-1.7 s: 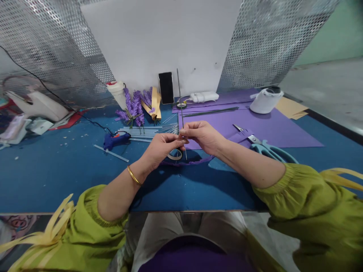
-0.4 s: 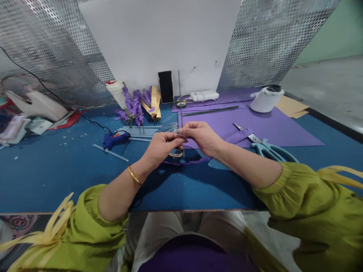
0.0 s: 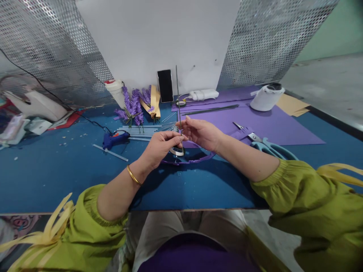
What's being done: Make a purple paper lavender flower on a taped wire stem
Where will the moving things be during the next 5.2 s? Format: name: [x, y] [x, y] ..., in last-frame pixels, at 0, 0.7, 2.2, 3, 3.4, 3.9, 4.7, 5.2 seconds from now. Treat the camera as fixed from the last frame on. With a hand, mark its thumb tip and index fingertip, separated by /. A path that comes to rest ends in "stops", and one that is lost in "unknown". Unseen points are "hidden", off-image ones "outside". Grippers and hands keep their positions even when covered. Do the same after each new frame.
right hand: [183, 117]/[180, 125] [179, 128]/[186, 133] [182, 123]/[177, 130] [180, 130]/[188, 135] [178, 129]/[176, 130] [177, 131]/[187, 136] [177, 131]/[185, 136] [175, 130]/[180, 134]

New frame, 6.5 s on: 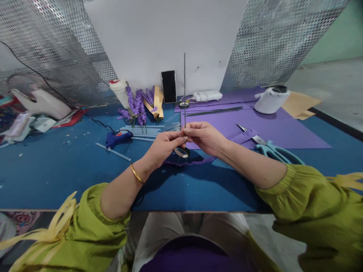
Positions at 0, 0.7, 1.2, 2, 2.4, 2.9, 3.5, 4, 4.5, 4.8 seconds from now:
taped wire stem: [185, 100] [179, 107] [191, 104] [184, 99] [184, 95] [179, 100] [187, 97] [186, 99] [191, 97] [192, 99]
right hand: [182, 131]/[188, 136] [182, 129]/[179, 131] [181, 131]/[190, 137] [182, 131]/[185, 136] [181, 132]/[189, 137] [184, 129]/[179, 131] [179, 134]/[189, 138] [183, 128]/[188, 134] [183, 127]/[191, 134] [181, 129]/[193, 134]

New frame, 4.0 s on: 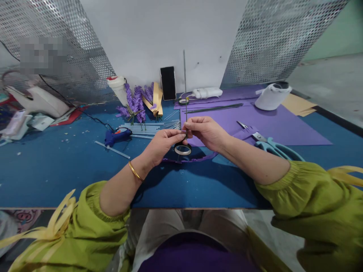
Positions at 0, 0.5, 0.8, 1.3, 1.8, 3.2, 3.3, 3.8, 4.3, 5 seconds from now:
taped wire stem: [185, 95] [191, 93] [192, 94] [202, 100] [191, 99] [200, 98] [195, 103] [200, 102] [197, 114] [193, 121]
dark green floral tape roll: [183, 150] [178, 149] [178, 151] [178, 149] [176, 148] [176, 152] [176, 152] [181, 151] [175, 150] [173, 154]
right hand: [182, 125]/[187, 131] [182, 124]/[191, 131] [181, 125]/[193, 131] [182, 127]/[187, 132] [180, 125]/[184, 131] [178, 129]/[188, 135] [180, 123]/[188, 133] [187, 117]/[190, 123] [183, 122]/[189, 129] [281, 155]/[283, 151]

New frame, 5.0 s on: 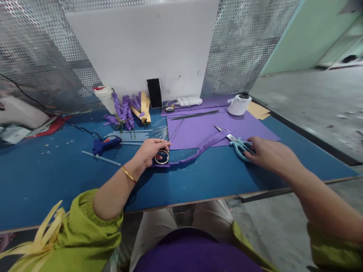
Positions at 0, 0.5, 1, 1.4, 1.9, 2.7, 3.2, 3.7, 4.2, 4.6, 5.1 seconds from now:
taped wire stem: [177, 127] [168, 128] [169, 126] [170, 122] [170, 123] [170, 123] [169, 124] [169, 124] [167, 126] [167, 126] [172, 132]
dark green floral tape roll: [162, 157] [162, 157] [162, 157] [162, 157] [162, 157] [162, 157] [162, 158] [161, 158] [159, 156] [155, 145] [159, 129]
teal-handled scissors: [237, 144] [228, 145] [218, 148] [208, 150] [201, 150] [199, 152] [203, 153] [243, 127] [241, 134] stops
left hand: [172, 144]/[171, 145] [170, 145]/[171, 144] [169, 146]/[171, 143] [170, 146]/[172, 142] [169, 146]/[172, 141] [169, 147]/[172, 141] [170, 147]/[172, 142] [171, 142]/[172, 145] [169, 139]/[169, 142] [152, 123]/[155, 129] [144, 128]/[144, 126]

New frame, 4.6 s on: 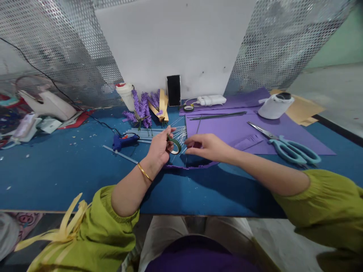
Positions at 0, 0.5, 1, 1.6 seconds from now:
taped wire stem: [198, 128] [194, 134] [203, 136] [219, 138]
dark green floral tape roll: [174, 147] [179, 130] stops
left hand: [173, 124]/[175, 130] [164, 128]/[163, 126] [167, 122]/[168, 118] [163, 163]/[164, 159]
right hand: [185, 152]/[186, 148] [187, 126]/[191, 129] [210, 139]/[211, 140] [217, 139]/[217, 144]

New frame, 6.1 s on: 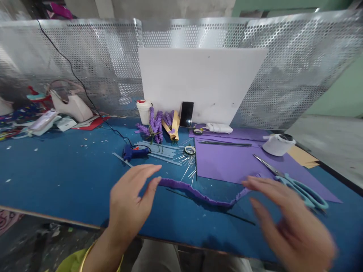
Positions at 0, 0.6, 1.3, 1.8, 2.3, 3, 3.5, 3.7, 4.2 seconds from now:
fringed purple paper strip: [216, 202] [210, 200] [213, 194] [232, 224] [231, 204] [192, 211] [190, 211] [204, 213] [213, 211]
blue hot glue gun: [136, 153] [136, 153] [136, 153] [136, 153] [136, 153] [136, 153] [133, 149] [148, 137] [188, 134]
left hand: [156, 180]/[157, 169] [161, 188]/[165, 187] [161, 187]/[163, 186] [189, 194]/[193, 198] [171, 182]/[171, 181] [162, 194]/[165, 185] [163, 194]/[165, 186] [164, 193]/[165, 187] [164, 191]/[163, 188]

